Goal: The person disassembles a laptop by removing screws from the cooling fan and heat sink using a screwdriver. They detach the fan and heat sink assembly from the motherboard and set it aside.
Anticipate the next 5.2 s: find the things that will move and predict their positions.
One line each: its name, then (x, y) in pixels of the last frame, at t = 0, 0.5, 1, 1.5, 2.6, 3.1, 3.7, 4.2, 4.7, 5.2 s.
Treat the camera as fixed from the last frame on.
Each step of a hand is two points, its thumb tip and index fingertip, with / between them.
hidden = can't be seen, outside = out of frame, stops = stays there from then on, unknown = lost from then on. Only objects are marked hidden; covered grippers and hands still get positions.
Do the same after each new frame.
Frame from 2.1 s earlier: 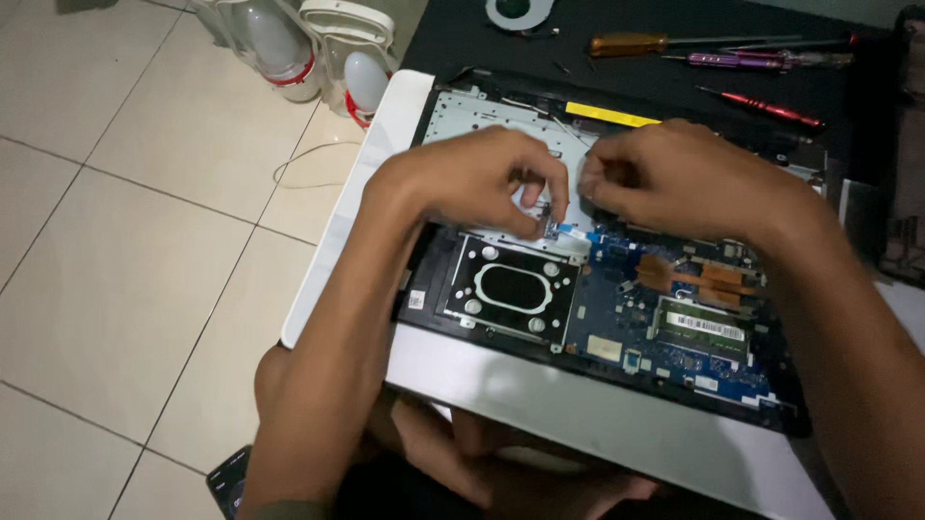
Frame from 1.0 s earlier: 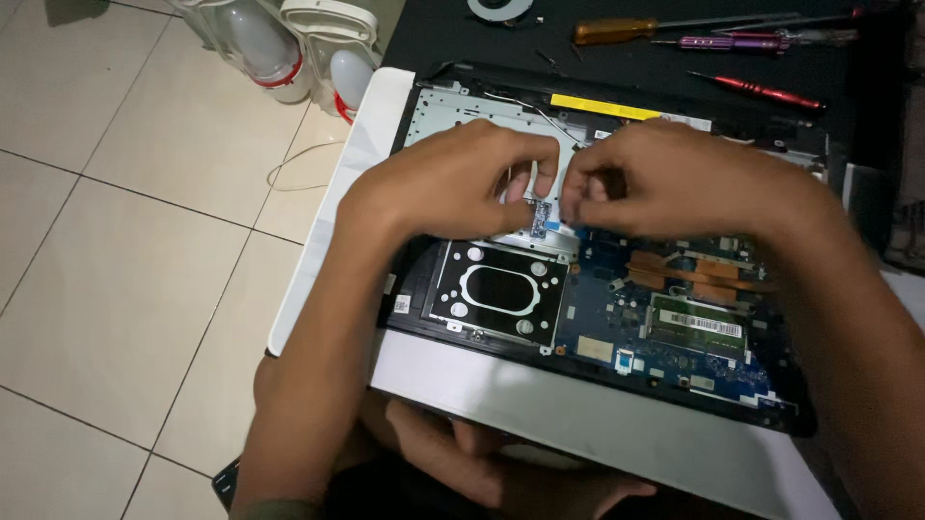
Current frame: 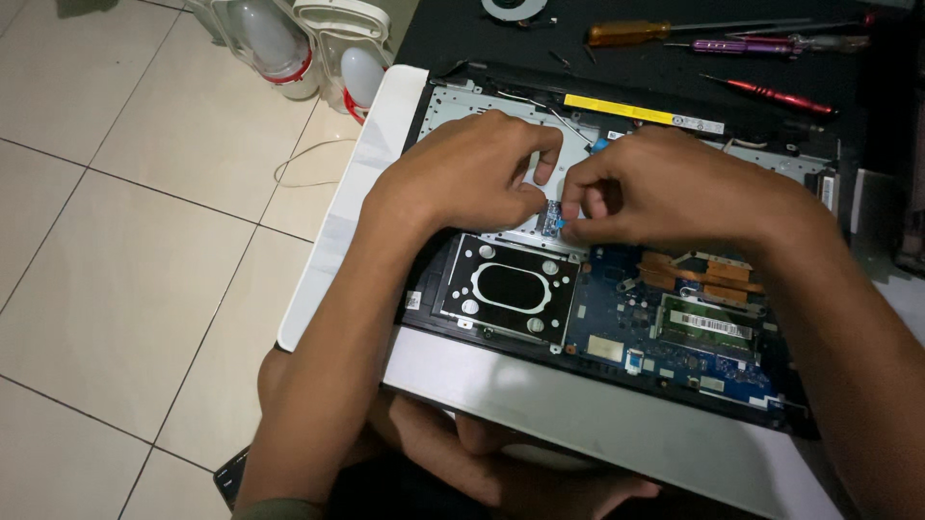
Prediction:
blue and black screwdriver: (601, 146) (601, 146) (601, 146) (601, 146) (601, 146) (644, 163) (596, 94) (592, 139) (591, 142) (600, 148)
left hand: (521, 196)/(537, 184) (517, 198)/(534, 183) (521, 201)/(533, 184) (519, 200)/(532, 182) (544, 246)/(555, 207) (540, 239)/(550, 206) stops
right hand: (567, 240)/(580, 237) (576, 239)/(586, 241) (579, 231)/(606, 242) (579, 219)/(583, 236) (610, 213)/(601, 201) (660, 187)/(668, 157) (583, 103)/(570, 139) (575, 143)/(585, 142) (575, 153)/(579, 146) (582, 156)/(590, 151)

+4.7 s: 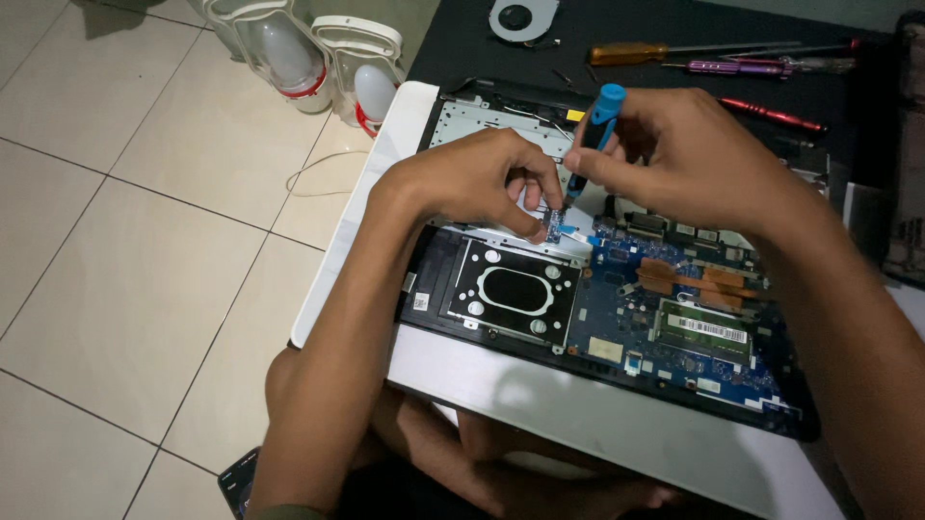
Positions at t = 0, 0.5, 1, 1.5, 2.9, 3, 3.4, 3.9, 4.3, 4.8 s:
blue and black screwdriver: (587, 153) (595, 159) (590, 159) (543, 152) (582, 176) (587, 159) (576, 178) (588, 168) (589, 165) (580, 169)
left hand: (543, 244)/(555, 216) (541, 243)/(555, 216) (543, 242)/(556, 215) (537, 238)/(526, 212) (553, 213)/(564, 218) (549, 211)/(566, 209) (542, 191)/(567, 182) (557, 222)/(571, 217) (553, 221)/(551, 214) (554, 222)/(556, 214)
right hand: (574, 165)/(578, 159) (580, 167)/(588, 163) (575, 176)/(585, 165) (526, 148)/(575, 141) (554, 143)/(602, 139) (545, 170)/(555, 133) (541, 136)/(575, 145) (572, 155)/(553, 143) (563, 160)/(546, 132) (571, 192)/(549, 137)

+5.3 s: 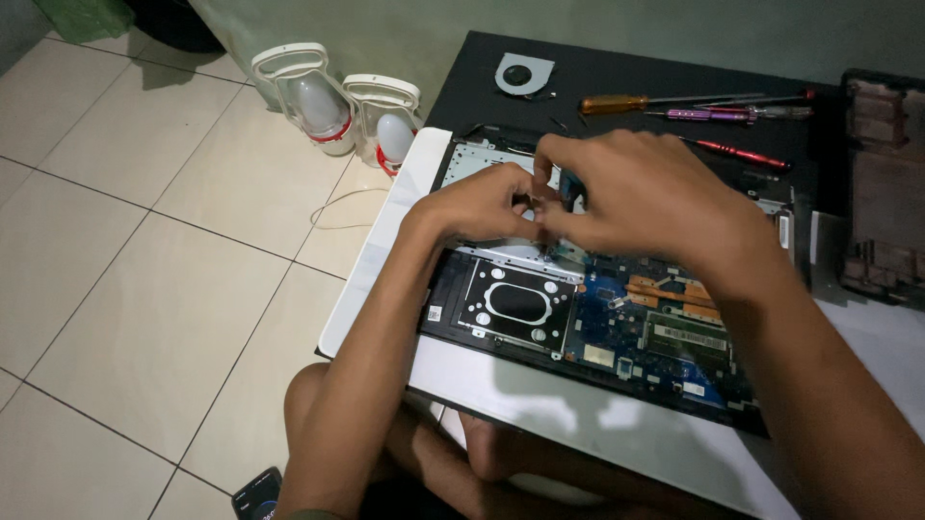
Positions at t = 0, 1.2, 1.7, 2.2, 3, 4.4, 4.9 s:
blue and black screwdriver: (569, 195) (577, 193) (578, 195) (579, 195) (623, 150) (597, 212) (582, 213)
left hand: (540, 239)/(541, 236) (545, 237)/(558, 237) (553, 243)/(561, 239) (553, 244)/(566, 236) (568, 190)/(568, 194) (564, 213)/(554, 222) (553, 226)/(560, 234)
right hand: (545, 214)/(553, 192) (565, 221)/(551, 186) (566, 182)/(568, 182) (547, 185)/(577, 172) (602, 145)/(594, 113) (570, 213)/(575, 226) (562, 202)/(581, 221)

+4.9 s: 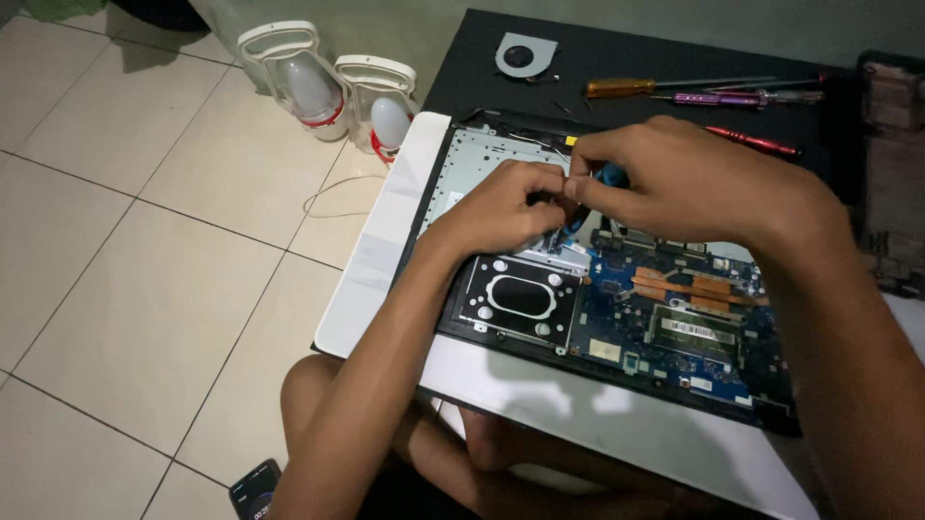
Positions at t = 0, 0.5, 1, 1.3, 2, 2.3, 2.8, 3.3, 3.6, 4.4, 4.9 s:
blue and black screwdriver: (593, 202) (594, 201) (578, 215) hidden hidden hidden hidden hidden hidden hidden hidden
left hand: (559, 216)/(566, 224) (562, 222)/(556, 236) (564, 214)/(547, 223) (537, 209)/(527, 213) (540, 244)/(542, 243) (562, 254)/(571, 242) (571, 253)/(587, 242) (567, 254)/(588, 233) (560, 257)/(575, 244) (533, 200)/(573, 201) (544, 212)/(576, 214)
right hand: (571, 191)/(591, 211) (582, 187)/(596, 211) (561, 207)/(559, 215) (552, 195)/(581, 213) (549, 204)/(568, 220) (558, 200)/(573, 213) (566, 212)/(603, 221) (552, 206)/(602, 226) (552, 227)/(553, 230) (566, 245)/(586, 231) (553, 233)/(594, 236)

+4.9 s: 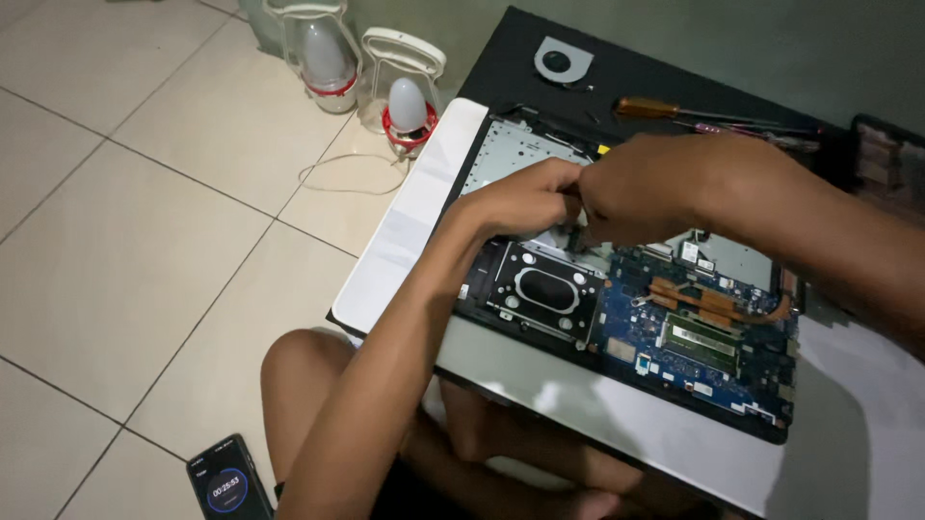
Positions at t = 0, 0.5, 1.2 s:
right hand: (589, 233)/(627, 241) (583, 238)/(606, 232) (603, 245)/(635, 231)

